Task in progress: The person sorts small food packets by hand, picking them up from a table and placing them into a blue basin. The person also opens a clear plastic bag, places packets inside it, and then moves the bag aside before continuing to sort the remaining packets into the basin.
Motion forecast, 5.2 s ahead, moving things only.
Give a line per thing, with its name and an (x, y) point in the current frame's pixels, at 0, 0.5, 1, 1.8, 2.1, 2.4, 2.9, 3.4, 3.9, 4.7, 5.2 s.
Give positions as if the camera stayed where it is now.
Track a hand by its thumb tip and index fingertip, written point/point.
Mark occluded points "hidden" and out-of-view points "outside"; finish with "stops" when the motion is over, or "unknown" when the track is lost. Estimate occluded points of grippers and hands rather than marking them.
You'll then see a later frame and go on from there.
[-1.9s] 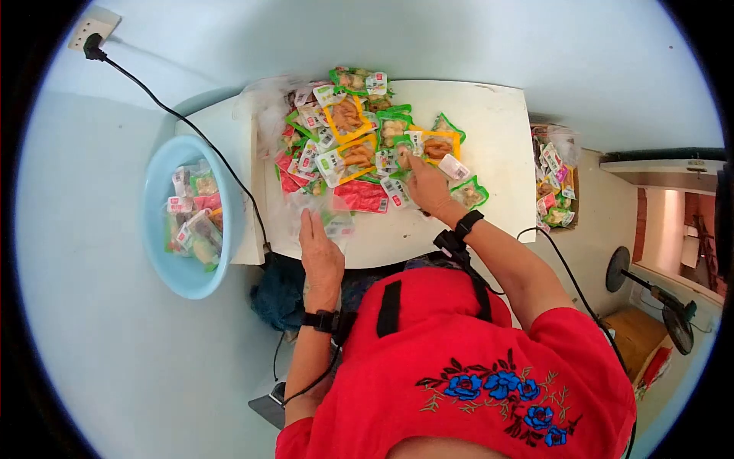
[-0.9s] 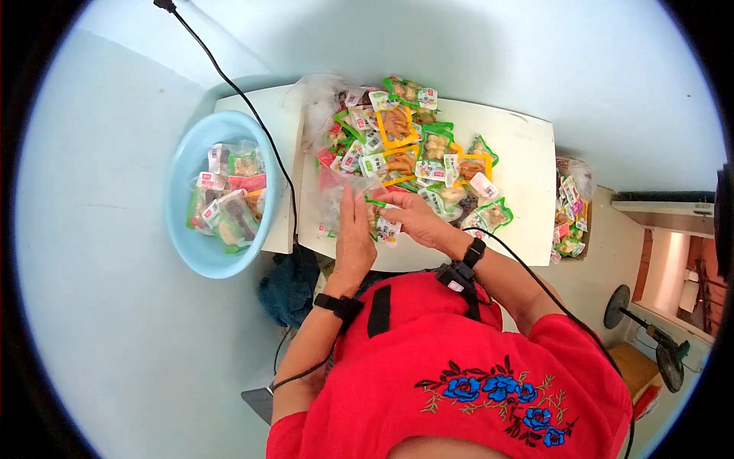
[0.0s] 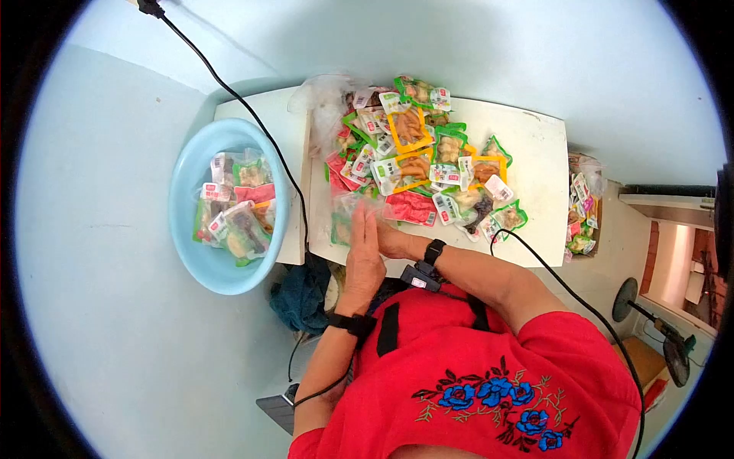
clear zip bag: (356, 218) (354, 223) (361, 222) (354, 221) (350, 218) (344, 219) (343, 223) (327, 227) (345, 225) (358, 218) (356, 219)
small green snack packet: (343, 226) (335, 227) (337, 229) (340, 230) (331, 228) (325, 233) hidden hidden hidden (340, 237) (342, 239)
red sausage packet: (411, 208) (398, 207) (404, 200) (405, 238) (363, 226) (346, 221) (346, 223) (332, 224) (341, 222) stops
left hand: (371, 249)/(372, 209) (358, 253)/(352, 214) (365, 249)/(362, 215) (375, 248)/(379, 208) (374, 248)/(376, 207) (371, 250)/(369, 209) (344, 250)/(332, 208) (319, 251)/(305, 207) (336, 246)/(327, 204) (385, 245)/(384, 209) (381, 252)/(384, 213)
right hand: (354, 232)/(348, 224) (404, 216)/(406, 209) (425, 216)/(424, 207) (407, 231)/(398, 217) (380, 228)/(374, 226) (362, 223)/(357, 225) (364, 233)/(357, 231) (361, 235)/(345, 212) (408, 242)/(396, 234) (457, 214)/(457, 202) (454, 223)/(449, 219)

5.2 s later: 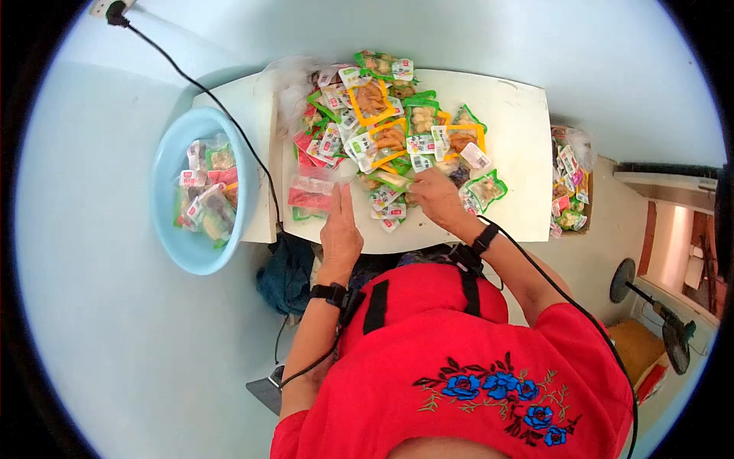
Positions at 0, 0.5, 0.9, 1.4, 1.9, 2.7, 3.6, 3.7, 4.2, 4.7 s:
red sausage packet: (311, 194) (311, 196) (312, 195) (315, 194) (312, 195) (293, 194) hidden hidden hidden hidden
green packet of pale snacks: (392, 180) (399, 208) (404, 214) (403, 220) (383, 207) (316, 187) (313, 187) (313, 188) (314, 189) (307, 190)
dark snack packet with white label: (464, 166) (464, 166) (464, 166) (464, 166) (464, 166) (464, 166) (464, 166) (464, 170) (464, 173) (388, 189)
right hand: (420, 194)/(414, 189) (431, 210)/(426, 192) (423, 220)/(437, 196) (424, 220)/(429, 214) (400, 197)/(397, 194) (339, 187)/(331, 190) (452, 161)/(454, 148) (472, 164)/(477, 143) (473, 171)/(470, 161) (411, 184)/(403, 176)

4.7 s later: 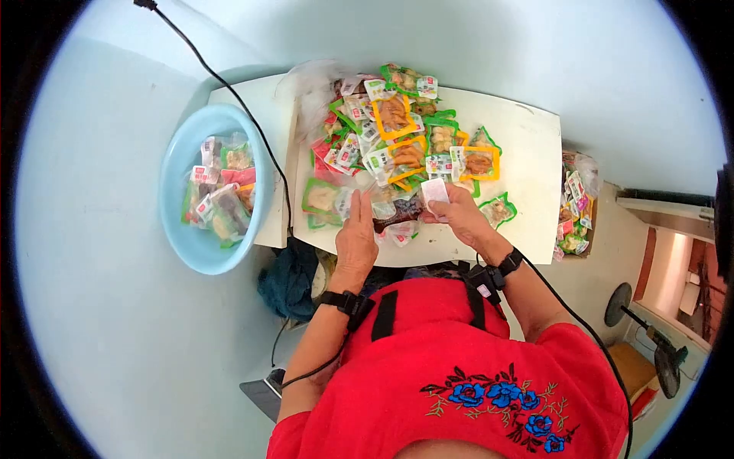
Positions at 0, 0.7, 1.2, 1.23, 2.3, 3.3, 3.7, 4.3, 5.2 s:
clear zip bag: (335, 200) (325, 199) (326, 199) (327, 199) (338, 203) (350, 222) (342, 236) (331, 234) (337, 230)
green packet of pale snacks: (325, 200) (312, 194) (310, 191) (311, 191) (320, 197) hidden hidden hidden hidden
dark snack packet with white label: (407, 207) (335, 202) (312, 198) (313, 198) (320, 213) hidden hidden hidden hidden
left hand: (365, 234)/(364, 192) (359, 234)/(359, 192) (356, 234)/(358, 193) (356, 233)/(358, 192) (350, 251)/(350, 249) (327, 261)/(326, 263) (302, 249)/(299, 247) (300, 241)/(294, 229) (326, 226)/(326, 223)
right hand: (429, 203)/(421, 194) (365, 208)/(357, 196) (344, 208)/(344, 209) (345, 208)/(345, 209) (382, 177)/(372, 175) (381, 194)/(380, 190) (379, 207)/(383, 203) (370, 212)/(377, 209) (354, 216)/(357, 214)

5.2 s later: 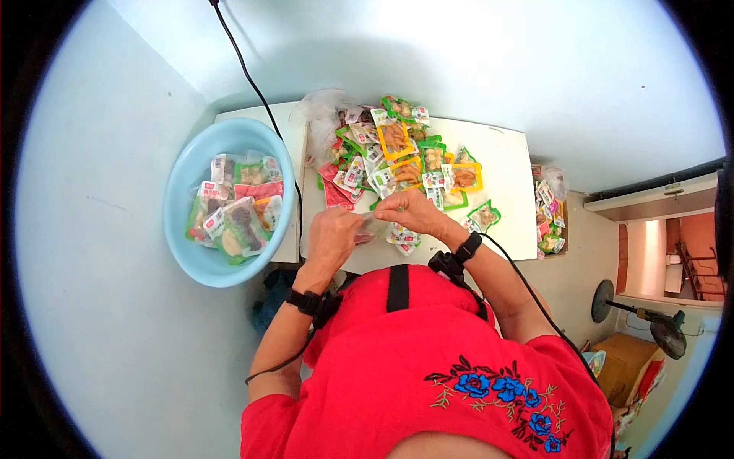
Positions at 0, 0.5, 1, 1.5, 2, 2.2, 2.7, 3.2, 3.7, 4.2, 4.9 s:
clear zip bag: (365, 228) (359, 224) (352, 211) (348, 215) (352, 217) (353, 215) (361, 210) (364, 206) (370, 188) (346, 210) (351, 217)
left hand: (356, 224)/(355, 222) (321, 229)/(323, 228) (311, 224)/(316, 221) (308, 229)/(312, 227) (313, 228)/(313, 230) (315, 225)/(312, 228) (349, 217)/(342, 205) (346, 211)/(345, 211) (334, 195)/(342, 188) (302, 179)/(302, 177) (316, 205)/(337, 198)
right hand: (380, 215)/(380, 215) (385, 206)/(386, 206) (383, 197)/(384, 195) (378, 200)/(379, 198) (386, 201)/(385, 198) (386, 198)/(385, 195) (384, 197)/(384, 192) (387, 193)/(390, 189) (383, 208)/(373, 155) (381, 233)/(363, 210) (380, 224)/(371, 207)

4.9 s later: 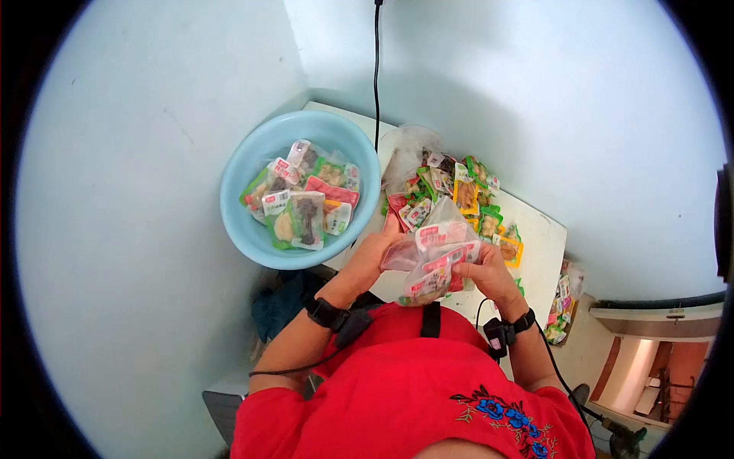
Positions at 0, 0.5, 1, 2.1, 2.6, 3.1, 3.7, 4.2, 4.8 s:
clear zip bag: (431, 252) (429, 246) (436, 230) (440, 254) (424, 261) (322, 191) (328, 191) (340, 187) (339, 191)
red sausage packet: (454, 264) (451, 253) (445, 246) (443, 257) (437, 249) (335, 179) (343, 194) (351, 196) (351, 200)
dark snack packet with white label: (442, 236) (440, 219) (440, 220) hidden hidden hidden hidden hidden hidden
left hand: (407, 231)/(422, 232) (418, 269)/(413, 226) (395, 221)/(361, 181) (446, 274)/(440, 217) (412, 273)/(417, 237) (302, 193)/(303, 174) (317, 180)/(329, 164) (339, 217)/(354, 173) (339, 218)/(353, 176)
right hand: (454, 267)/(449, 251) (449, 254)/(445, 235) (451, 255)/(460, 207) (445, 271)/(437, 253) (446, 262)/(439, 237) (506, 240)/(499, 229) (473, 229)/(470, 223) (425, 179)/(424, 171) (414, 146)/(411, 143)

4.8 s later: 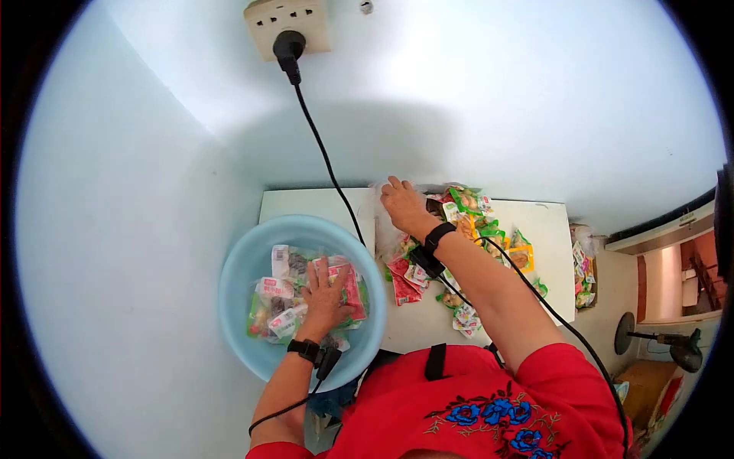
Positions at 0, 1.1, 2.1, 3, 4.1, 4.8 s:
crumpled clear plastic bag: (390, 207) (494, 260) (513, 289) (509, 313) (508, 294) (460, 313)
left hand: (351, 313)/(346, 268) (424, 294)/(414, 280) (433, 291)/(431, 287) (445, 283)/(443, 283) (449, 304)/(452, 309) (408, 332)/(392, 330)
right hand: (394, 206)/(389, 204) (546, 256)/(536, 226) (574, 265)/(548, 250) (572, 278)/(542, 265) (566, 266)/(541, 254) (497, 289)/(479, 280)

